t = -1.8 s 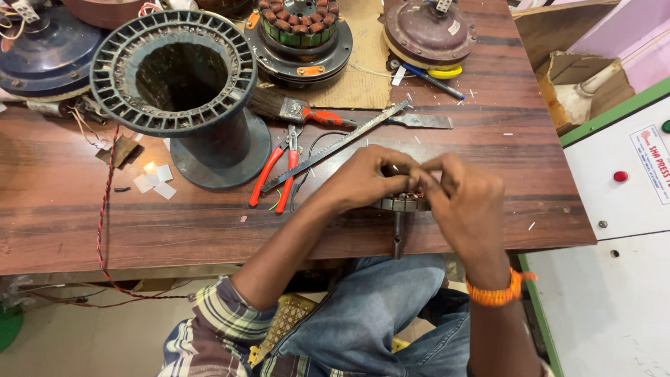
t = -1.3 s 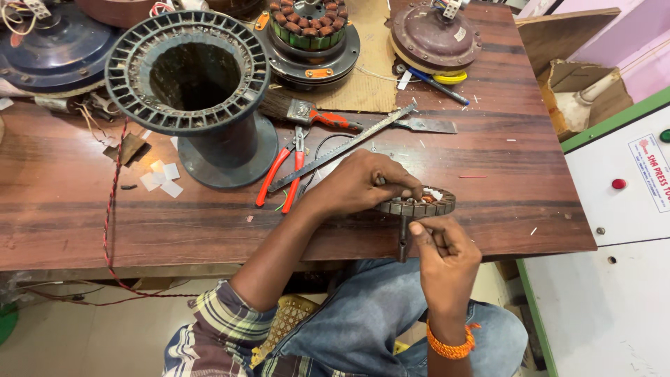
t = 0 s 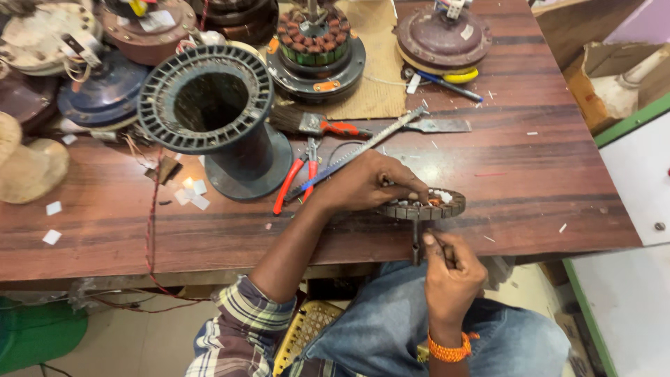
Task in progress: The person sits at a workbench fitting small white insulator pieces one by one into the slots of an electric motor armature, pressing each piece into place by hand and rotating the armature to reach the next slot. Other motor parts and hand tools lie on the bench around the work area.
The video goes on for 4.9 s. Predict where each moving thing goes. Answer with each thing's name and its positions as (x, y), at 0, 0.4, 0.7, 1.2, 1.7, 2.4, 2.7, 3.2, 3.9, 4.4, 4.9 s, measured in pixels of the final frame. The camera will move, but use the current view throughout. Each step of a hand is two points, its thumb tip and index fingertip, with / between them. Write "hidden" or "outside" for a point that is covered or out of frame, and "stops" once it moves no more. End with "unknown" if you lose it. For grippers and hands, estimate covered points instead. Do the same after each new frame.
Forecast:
left hand: (408, 198)/(426, 191) (426, 227)/(441, 193) (415, 209)/(431, 183) (411, 210)/(417, 186) (415, 209)/(421, 186) (432, 184)/(434, 168) (413, 189)/(423, 177) (410, 188)/(422, 178) (422, 211)/(423, 183) (431, 206)/(419, 179) (412, 190)/(425, 178)
right hand: (428, 236)/(433, 238) (423, 234)/(428, 232) (428, 230)/(433, 229) (450, 205)/(452, 198) (451, 202)/(453, 195) (428, 158)/(439, 156) (417, 198)/(432, 197) (415, 214)/(420, 215) (463, 218)/(471, 213) (438, 155)/(446, 152) (422, 199)/(431, 193)

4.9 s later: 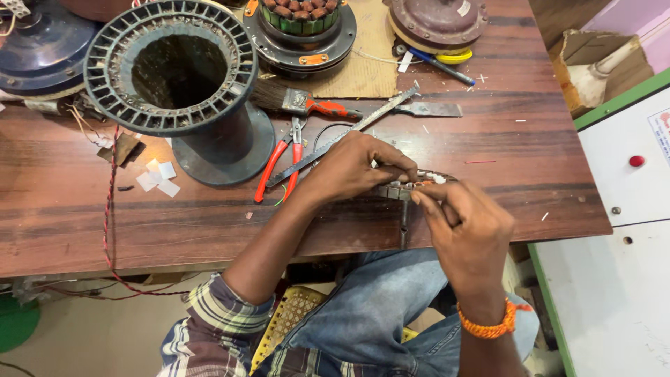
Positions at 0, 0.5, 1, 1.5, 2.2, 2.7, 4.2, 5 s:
left hand: (403, 181)/(417, 169) (413, 200)/(419, 166) (411, 204)/(424, 177) (410, 199)/(421, 174) (420, 176)/(431, 165) (412, 179)/(424, 167) (418, 203)/(423, 171) (403, 176)/(418, 166)
right hand: (418, 194)/(427, 188) (417, 222)/(421, 220) (463, 210)/(468, 205) (449, 189)/(453, 182) (421, 167)/(438, 166) (412, 217)/(416, 216) (454, 167)/(462, 168) (423, 207)/(431, 200)

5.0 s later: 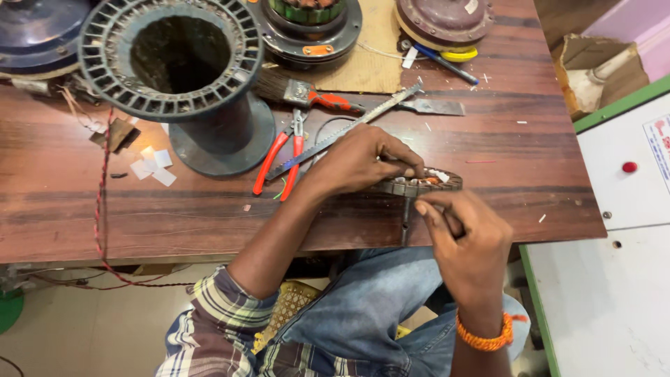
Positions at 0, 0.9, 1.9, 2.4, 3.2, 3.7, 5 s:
left hand: (403, 175)/(418, 165) (420, 205)/(436, 174) (431, 178)/(419, 156) (412, 176)/(426, 166) (426, 208)/(440, 172) (421, 202)/(429, 174) (419, 172)/(429, 162)
right hand: (422, 206)/(431, 200) (446, 224)/(450, 220) (431, 150)/(446, 148) (425, 201)/(435, 187) (453, 218)/(457, 213) (457, 193)/(462, 186) (427, 173)/(440, 169)

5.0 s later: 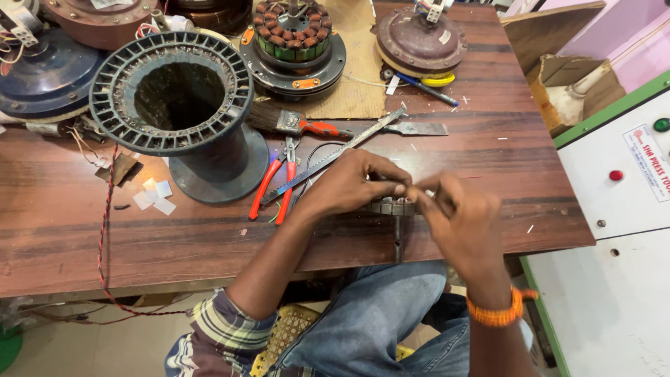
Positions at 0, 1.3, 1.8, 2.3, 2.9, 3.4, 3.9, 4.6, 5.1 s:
slotted motor armature with shaft: (399, 203) (413, 203) (410, 204) (410, 204) (410, 195) (405, 206) (410, 201) stops
left hand: (405, 191)/(414, 181) (410, 225)/(418, 193) (404, 221)/(409, 192) (404, 229)/(409, 192) (418, 217)/(404, 180) (406, 194)/(416, 182) (401, 199)/(417, 188) (398, 201)/(412, 190) (403, 219)/(419, 190)
right hand: (411, 191)/(423, 187) (427, 261)/(425, 253) (465, 219)/(465, 214) (449, 210)/(453, 206) (411, 153)/(417, 152) (425, 175)/(428, 171) (420, 224)/(423, 225) (411, 242)/(414, 244) (455, 260)/(458, 256)

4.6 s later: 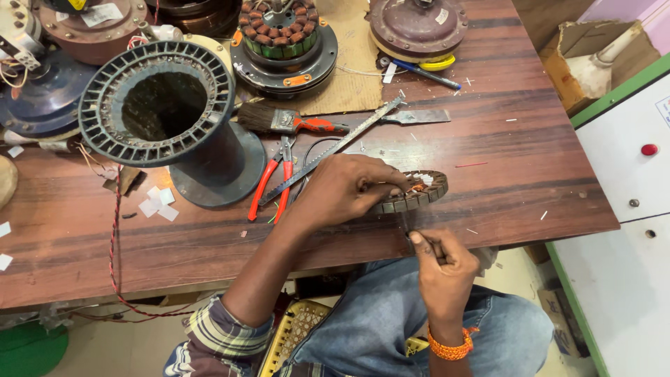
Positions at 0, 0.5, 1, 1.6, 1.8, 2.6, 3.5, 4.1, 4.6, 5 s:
slotted motor armature with shaft: (408, 194) (410, 195) (401, 195) (392, 192) (393, 194) (390, 192) (374, 168) (392, 164) (399, 183) (399, 194)
left hand: (394, 194)/(408, 182) (402, 213)/(415, 182) (390, 208)/(396, 182) (359, 232)/(356, 181) (358, 242)/(354, 191) (382, 211)/(399, 167) (355, 149)/(362, 127) (385, 170)/(390, 112) (394, 196)/(412, 140) (388, 210)/(407, 184)
right hand: (415, 235)/(418, 237) (462, 251)/(465, 247) (412, 227)/(427, 207) (405, 226)/(400, 212) (404, 227)/(396, 215) (407, 221)/(399, 212) (408, 197)/(402, 189) (419, 206)/(412, 199) (422, 214)/(412, 205) (429, 235)/(418, 225)

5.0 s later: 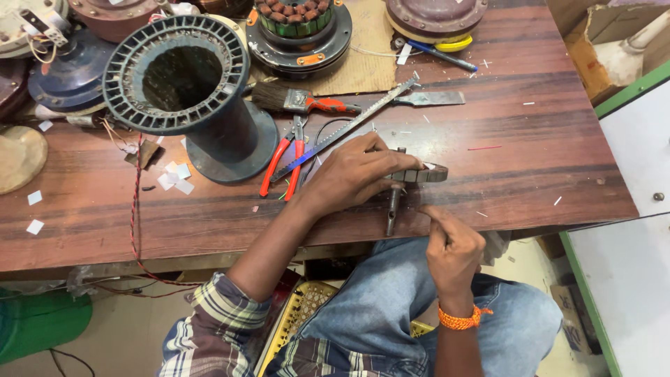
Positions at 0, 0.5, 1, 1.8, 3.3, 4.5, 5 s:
left hand: (398, 188)/(418, 162) (402, 193)/(415, 158) (402, 189)/(412, 163) (404, 167)/(416, 160) (418, 194)/(420, 160) (406, 167)/(419, 157) (402, 166)/(415, 160)
right hand: (438, 216)/(428, 205) (444, 227)/(442, 215) (469, 166)/(449, 155) (446, 183)/(430, 175) (460, 147)/(446, 137) (430, 208)/(422, 195) (420, 220)/(409, 205)

